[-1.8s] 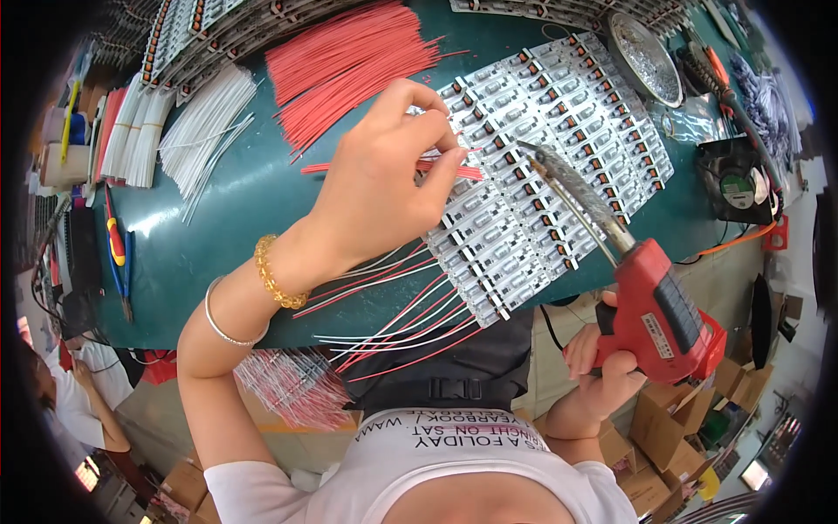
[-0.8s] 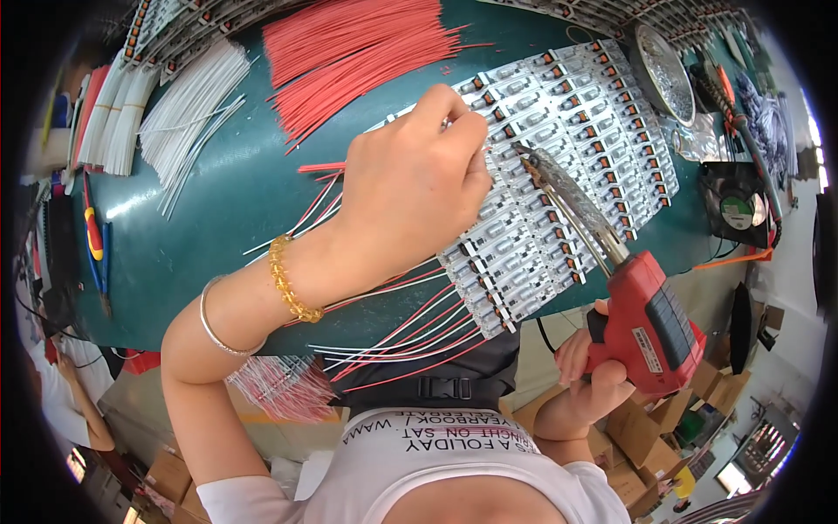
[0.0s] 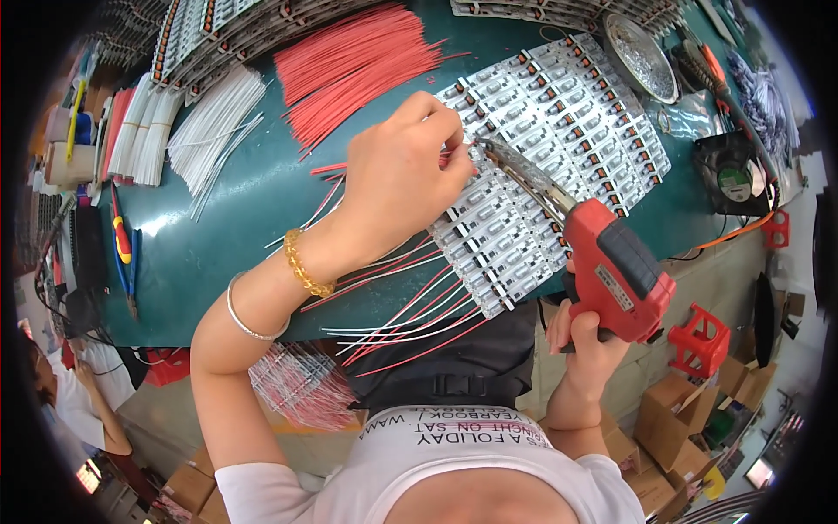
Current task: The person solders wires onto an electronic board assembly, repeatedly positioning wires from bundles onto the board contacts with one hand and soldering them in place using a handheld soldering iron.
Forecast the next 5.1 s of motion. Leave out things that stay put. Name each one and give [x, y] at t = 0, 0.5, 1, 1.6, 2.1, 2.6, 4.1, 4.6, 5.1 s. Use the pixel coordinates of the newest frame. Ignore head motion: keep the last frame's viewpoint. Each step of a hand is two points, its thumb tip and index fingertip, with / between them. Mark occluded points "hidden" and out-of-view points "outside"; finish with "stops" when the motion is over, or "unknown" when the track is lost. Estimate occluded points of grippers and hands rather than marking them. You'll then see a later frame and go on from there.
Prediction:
red soldering gun: [596, 233] [615, 254] [644, 270] [630, 271] [634, 277] [630, 281] [653, 301] [635, 296] [642, 301]
small bunch of red wires: [334, 168] [338, 168] [340, 180] [346, 177] [344, 176] [349, 186] [501, 187] [361, 222] [362, 221]
left hand: [461, 151]/[451, 148] [460, 150]/[456, 145] [467, 168]/[458, 159] [467, 168]/[461, 161] [465, 167]/[460, 161] [475, 179]/[467, 175] [483, 185]/[473, 193] [492, 188]/[477, 199] [494, 188]/[477, 201]
right hand: [567, 313]/[574, 276] [603, 333]/[593, 274] [629, 353]/[609, 282] [604, 353]/[593, 296] [607, 362]/[601, 290] [616, 361]/[597, 300] [635, 375]/[612, 305] [622, 374]/[603, 312] [619, 381]/[611, 306]

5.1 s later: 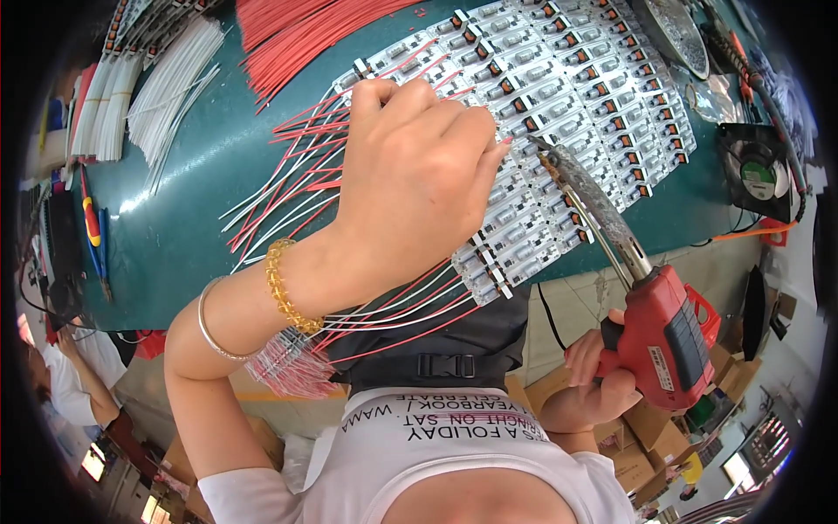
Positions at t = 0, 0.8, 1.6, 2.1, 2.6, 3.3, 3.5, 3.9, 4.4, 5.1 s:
red soldering gun: [659, 299] [664, 313] [653, 311] [660, 326] [649, 322] [653, 329] [654, 331] [664, 339] [639, 336] [651, 323]
small bunch of red wires: [327, 186] [338, 195] [341, 192] [355, 204] [357, 204] [518, 188] [520, 182] [527, 189] [527, 200] hidden
left hand: [495, 148]/[473, 163] [500, 173]/[485, 182] [503, 167]/[487, 179] [512, 181]/[501, 192] [512, 178]/[500, 194] [507, 191]/[516, 187] [499, 186]/[510, 183] [500, 190]/[509, 190] [503, 201]/[504, 203] [502, 197]/[504, 194]
right hand: [624, 391]/[620, 297] [635, 390]/[623, 305] [628, 395]/[617, 308] [635, 403]/[616, 317] [620, 399]/[610, 326] unknown

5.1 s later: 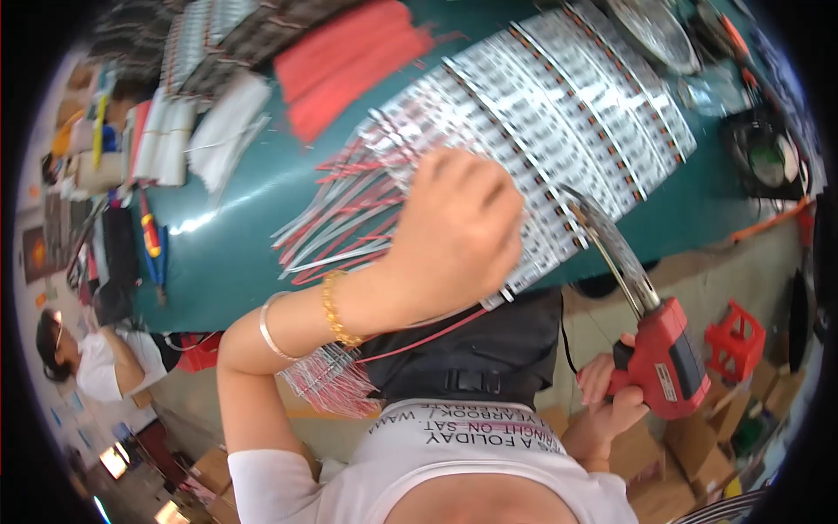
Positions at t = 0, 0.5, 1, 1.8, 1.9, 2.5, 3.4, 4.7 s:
red soldering gun: [663, 327] [671, 324] [682, 338] [657, 356] [658, 356] [654, 365] [674, 363] [657, 387]
small bunch of red wires: hidden hidden [440, 171] [532, 228] [532, 228] [535, 225] [534, 226] [542, 243]
left hand: [503, 213]/[501, 210] [380, 47]/[368, 50] [417, 177]/[408, 172] [516, 237]/[508, 241] [516, 236]/[508, 241] [516, 234]/[505, 242] [515, 231]/[504, 239] [526, 251]/[518, 266]
right hand: [633, 410]/[624, 325] [644, 389]/[635, 325] [648, 407]/[641, 335] [638, 433]/[621, 358] [636, 431]/[621, 359] [625, 432]/[620, 359] [643, 435]/[632, 357] [618, 443]/[625, 371]

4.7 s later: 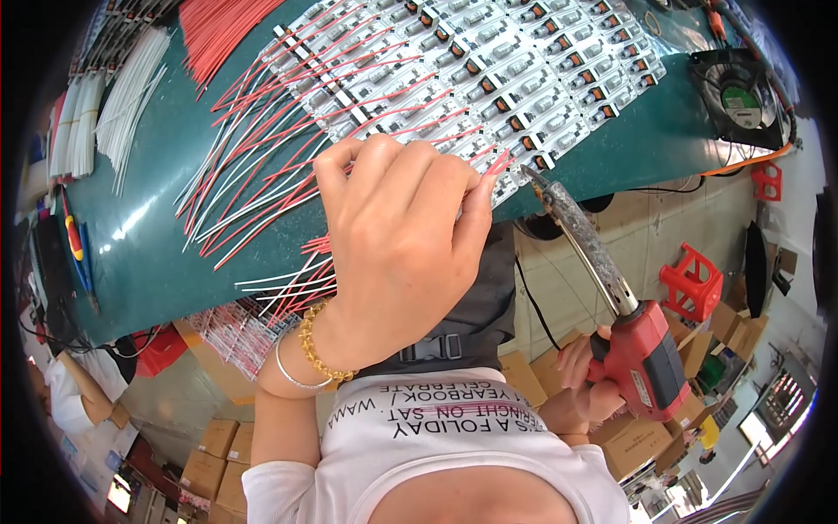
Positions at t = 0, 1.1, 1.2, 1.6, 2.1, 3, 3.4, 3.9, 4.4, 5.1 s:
red soldering gun: [640, 333] [627, 341] [628, 339] [641, 338] [649, 329] [652, 313] [640, 323] [637, 316] [645, 321] [674, 281]
small bunch of red wires: [494, 168] [501, 199] [499, 199] [494, 200] [485, 201] [487, 194] [486, 200] [311, 230] [306, 233] [309, 251]
left hand: [473, 180]/[465, 198] [472, 211]/[471, 218] unknown
right hand: [605, 400]/[600, 317] [610, 394]/[597, 330] [597, 399]/[594, 329] [619, 402]/[606, 315] [622, 396]/[604, 308] [632, 386]/[608, 300] [623, 390]/[602, 309] [605, 387]/[596, 317] [615, 396]/[602, 309] [652, 357]/[627, 273]

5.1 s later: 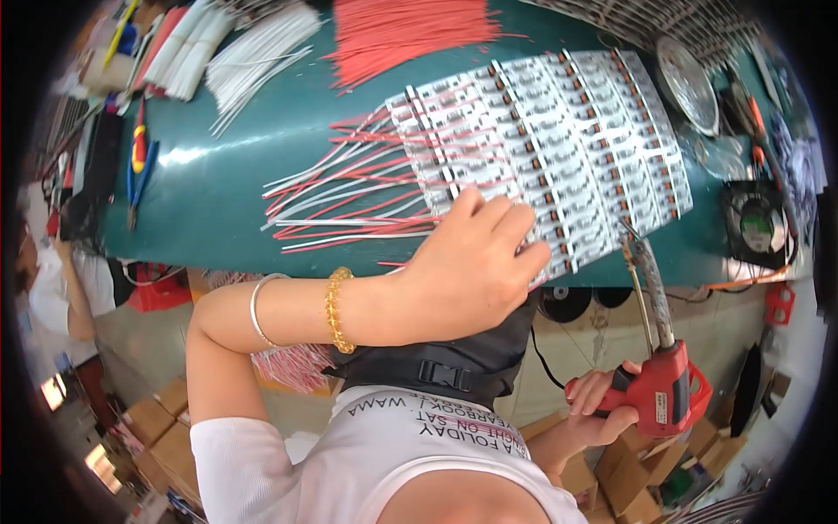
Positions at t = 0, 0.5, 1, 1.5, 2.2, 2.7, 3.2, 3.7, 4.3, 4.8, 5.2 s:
red soldering gun: [665, 367] [778, 286] [745, 243] [729, 262] [720, 290] [715, 316] [606, 217] [599, 200] [611, 214] [629, 249] [594, 232]
small bunch of white wires: hidden hidden hidden [291, 46] [260, 45] [293, 75] [381, 109] [363, 127] [365, 126] [358, 127] [358, 128]
left hand: [512, 272]/[512, 265] [416, 292]/[422, 284] [276, 79]/[280, 53] [284, 55]/[281, 52] [238, 30]/[228, 32] [272, 60]/[260, 66] [417, 98]/[403, 94] [422, 108]/[406, 108] [417, 109]/[405, 106] [413, 118]/[406, 113] [420, 116]/[409, 112]
right hand: [635, 424]/[629, 354] [741, 296]/[737, 277] [725, 285]/[722, 250] [704, 307]/[700, 266] [695, 326]/[688, 285] [687, 356]/[685, 310] [577, 323]/[586, 245] [582, 296]/[566, 260] [566, 310]/[575, 248] [591, 351]/[591, 273] [560, 323]/[563, 272]

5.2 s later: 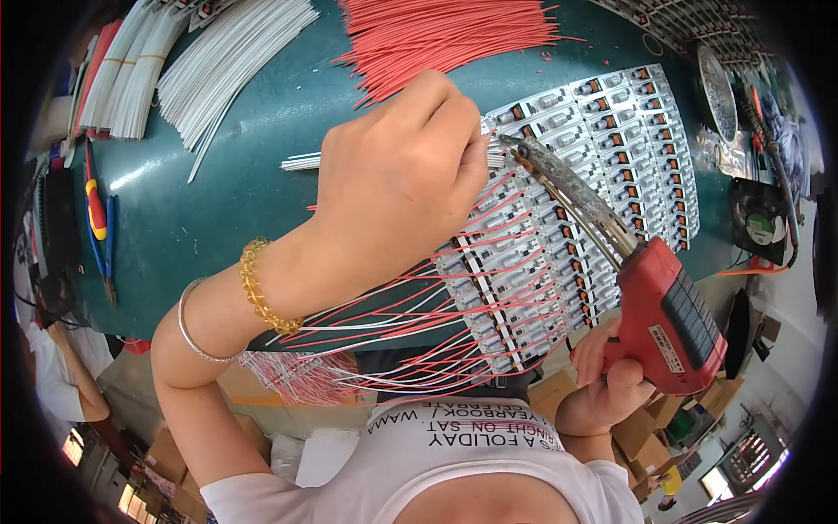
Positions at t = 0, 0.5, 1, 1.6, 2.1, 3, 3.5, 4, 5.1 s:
red soldering gun: [652, 275] [671, 286] [661, 292] [673, 302] [645, 280] [660, 313] [642, 301] [651, 313] [666, 338]
small bunch of white wires: [393, 161] [392, 161] [404, 176] [404, 178] [406, 176] [457, 197] [414, 196] [418, 196] [423, 209]
left hand: [473, 144]/[461, 141] [472, 145]/[460, 142] [484, 165]/[475, 159] [485, 165]/[477, 157] [482, 160]/[473, 154] [498, 182]/[491, 178] [494, 180]/[486, 176] [489, 178]/[484, 175] [493, 190]/[493, 197]
right hand: [634, 374]/[613, 299] [643, 384]/[626, 293] [644, 389]/[622, 307] [645, 395]/[626, 304] [632, 375]/[609, 309] [635, 406]/[624, 312] [627, 390]/[606, 317] [630, 403]/[615, 314] [633, 421]/[619, 337]

